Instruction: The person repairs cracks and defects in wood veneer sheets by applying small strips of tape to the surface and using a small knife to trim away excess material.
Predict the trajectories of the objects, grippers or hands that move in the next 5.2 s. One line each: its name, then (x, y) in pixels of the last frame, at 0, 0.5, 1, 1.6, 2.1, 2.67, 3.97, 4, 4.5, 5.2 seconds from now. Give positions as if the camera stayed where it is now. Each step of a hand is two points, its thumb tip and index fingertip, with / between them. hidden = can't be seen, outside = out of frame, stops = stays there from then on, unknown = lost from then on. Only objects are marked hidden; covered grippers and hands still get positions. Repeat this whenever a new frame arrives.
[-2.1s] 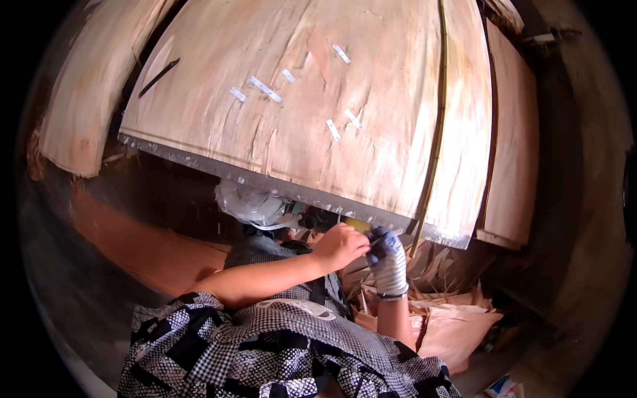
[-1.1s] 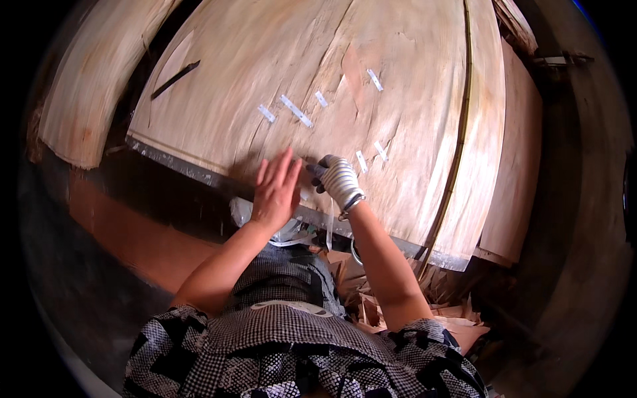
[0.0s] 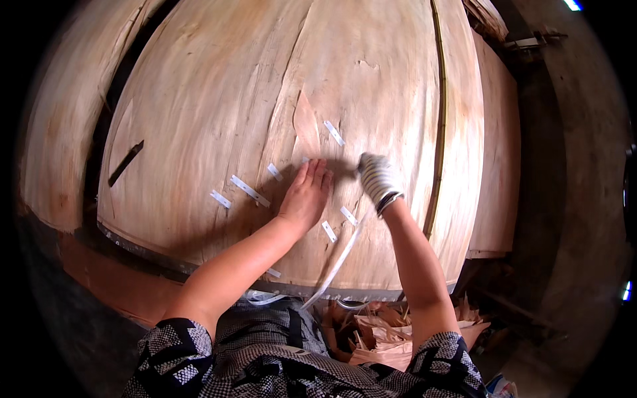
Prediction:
black utility knife: (125, 163) (125, 163) (125, 163) (125, 163) (125, 163) (125, 163) (125, 163) (125, 163) (125, 163) (152, 171)
long white tape strip: (343, 254) (324, 201) (336, 199) (321, 261) (156, 255) (130, 205) (138, 143) (135, 147) (164, 153) (173, 220)
left hand: (327, 196)/(327, 174) (305, 122)/(305, 98) (284, 120)/(292, 106) (285, 172)/(287, 150) (130, 228)/(120, 213) (134, 224)/(125, 204) (116, 128)/(117, 112) (110, 136)/(110, 120) (142, 152)/(138, 133) (155, 180)/(151, 173)
right hand: (356, 167)/(360, 166) (311, 108)/(323, 111) (319, 141)/(319, 144) (289, 196)/(285, 183) (191, 241)/(190, 239) (144, 211)/(156, 201) (147, 125)/(152, 127) (139, 139)/(144, 141) (171, 134)/(176, 134) (192, 218)/(193, 216)

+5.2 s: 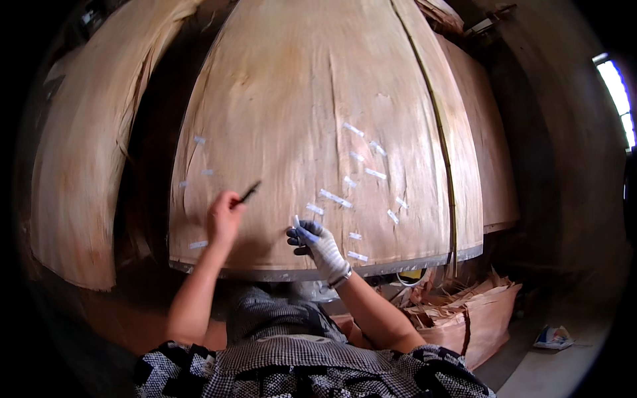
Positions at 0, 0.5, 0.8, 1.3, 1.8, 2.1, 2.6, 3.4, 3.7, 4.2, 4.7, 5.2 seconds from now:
black utility knife: (246, 195) (391, 212) (378, 150) (346, 125) (341, 90) (395, 101) (408, 155) (411, 305) hidden hidden hidden hidden
long bamboo pole: (438, 119) (438, 119) (438, 119) (438, 119) (438, 119) (438, 119) (438, 119) (411, 130) (398, 150) (245, 144) (141, 266) (196, 193)
veneer sheet with tape patches: (318, 129) (318, 129) (318, 129) (318, 129) (318, 129) (318, 129) (318, 129) (318, 129) (318, 129) (318, 129) (318, 129) (363, 104)
long white tape strip: (297, 223) (386, 189) (361, 135) (337, 111) (336, 84) (380, 93) stops
left hand: (241, 206)/(237, 200) (355, 174)/(357, 171) (327, 144)/(331, 125) (335, 139)/(337, 120) (330, 100)/(332, 85) (343, 95)/(345, 85) (359, 108)/(362, 98) (392, 331)/(428, 308) unknown
right hand: (298, 225)/(293, 226) (382, 199)/(377, 195) (364, 144)/(362, 146) (341, 132)/(344, 133) (334, 95)/(338, 100) (382, 101)/(383, 105) (403, 162)/(404, 161) (404, 300)/(401, 298) (372, 335)/(367, 332) (320, 352)/(323, 343) (296, 370)/(300, 363) (301, 359)/(304, 351)

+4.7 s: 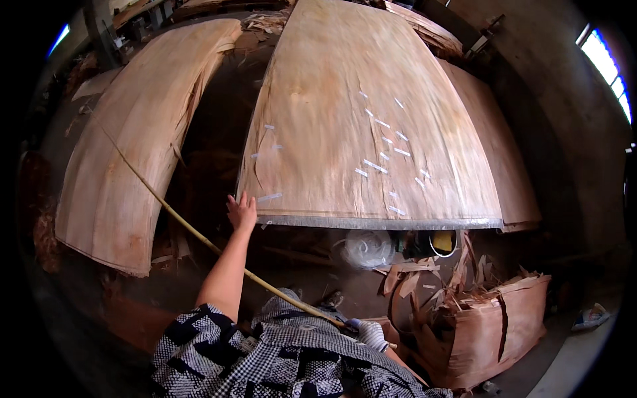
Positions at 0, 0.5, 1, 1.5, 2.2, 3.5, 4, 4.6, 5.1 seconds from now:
black utility knife: hidden hidden hidden (420, 264) (519, 241) (557, 213) hidden hidden hidden
long bamboo pole: (194, 232) (253, 177) (355, 247) (396, 217) (500, 229) hidden hidden hidden hidden
veneer sheet with tape patches: (363, 119) (383, 114) (364, 111) (394, 137) (456, 146) (510, 163) (507, 164) (499, 171) (497, 172)
left hand: (251, 200)/(242, 194) (339, 192)/(338, 181) (231, 192)/(244, 186) (295, 204)/(296, 200) (460, 206)/(459, 205) (491, 214)/(486, 218) (497, 216)/(494, 216) (500, 214)/(497, 213) (487, 221)/(483, 220)
right hand: (342, 332)/(345, 326) (345, 328)/(347, 321) (360, 296)/(361, 300) (419, 236)/(416, 242) (521, 225)/(518, 226) (555, 210)/(553, 212) (551, 206)/(550, 207) (530, 215)/(530, 216) (528, 215)/(528, 216)

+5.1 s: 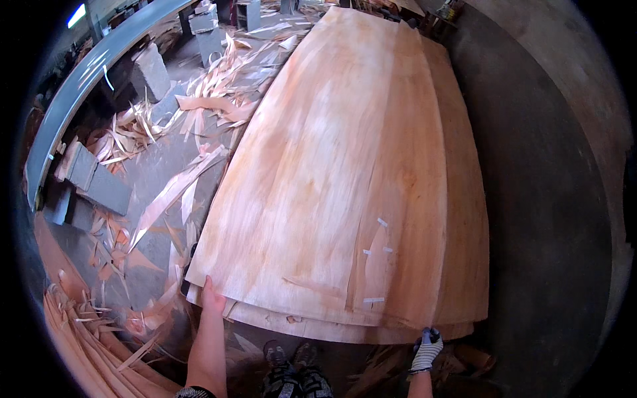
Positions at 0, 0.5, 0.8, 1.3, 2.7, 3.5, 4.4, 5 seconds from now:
black utility knife: hidden hidden hidden hidden hidden hidden (225, 364) (46, 216)
long bamboo pole: hidden hidden hidden hidden hidden (491, 251) (274, 53) (81, 84)
veneer sheet with tape patches: (353, 179) (323, 218) (316, 244) (329, 251) (381, 216) (118, 39) stops
left hand: (205, 276)/(214, 272) (215, 282)/(220, 283) (209, 287)/(213, 293) (207, 284)/(208, 293) (299, 311)/(301, 289) outside (142, 361)/(149, 352) (32, 227)/(41, 220)
right hand: (428, 329)/(427, 332) (438, 327)/(443, 320) (428, 330)/(433, 323) (428, 333)/(433, 325) (438, 350)/(439, 351) (463, 384)/(462, 390) (202, 322)/(217, 340) (43, 194)/(46, 199)

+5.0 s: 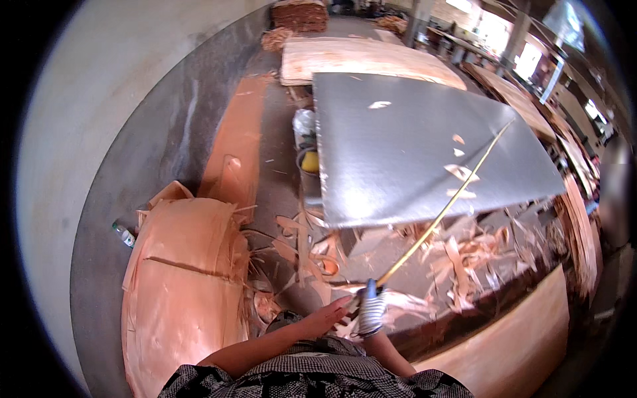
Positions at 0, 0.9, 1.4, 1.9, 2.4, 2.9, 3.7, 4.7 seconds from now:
black utility knife: (369, 322) (313, 108) (279, 73) (301, 84) (293, 60) (269, 83) hidden hidden
long bamboo pole: (453, 199) (380, 102) (306, 54) (312, 49) (310, 50) (310, 49) (310, 49) (340, 52)
veneer sheet with knot hole: (368, 58) (368, 58) (368, 58) (368, 58) (368, 58) (368, 58) (314, 56) (324, 44)
left hand: (347, 312)/(352, 302) (266, 107)/(264, 113) (241, 77)/(239, 78) (263, 56)/(262, 60) (267, 53)/(266, 56) (268, 55)/(272, 54) (284, 61)/(283, 65) (293, 43)/(298, 44)
right hand: (370, 280)/(369, 287) (318, 100)/(316, 102) (281, 67)/(280, 69) (309, 79)/(308, 80) (295, 58)/(295, 59) (277, 82)/(278, 84) (278, 61)/(280, 64) (274, 65)/(276, 65)

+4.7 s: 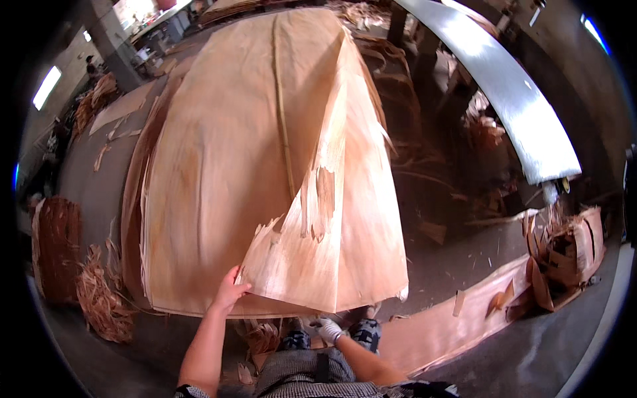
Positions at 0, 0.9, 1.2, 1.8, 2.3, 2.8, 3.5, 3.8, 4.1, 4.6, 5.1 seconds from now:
long bamboo pole: (284, 139) (328, 327) (308, 331) (279, 324) (293, 358) hidden hidden hidden hidden (578, 219) (570, 209)
veneer sheet with knot hole: (289, 169) (295, 175) (298, 164) (233, 178) (243, 173) (276, 159) (343, 173) (416, 147) (471, 122) (496, 111) (486, 114)
left hand: (251, 285)/(247, 265) (254, 308)/(254, 299) (251, 306)/(240, 292) (242, 355)/(241, 349) (217, 321)/(227, 324) (272, 306)/(281, 305) (366, 330)/(359, 320) (419, 298)/(407, 293) (483, 252)/(473, 247) (519, 199)/(513, 194) (514, 200)/(510, 199)
right hand: (313, 328)/(309, 324) (334, 341)/(336, 337) (308, 343)/(314, 342) (278, 333)/(287, 326) (268, 312)/(273, 313) (364, 292)/(377, 290) (479, 319)/(478, 319) (516, 282)/(517, 283) (553, 243)/(555, 245) (569, 198)/(569, 200) (559, 188)/(558, 191)

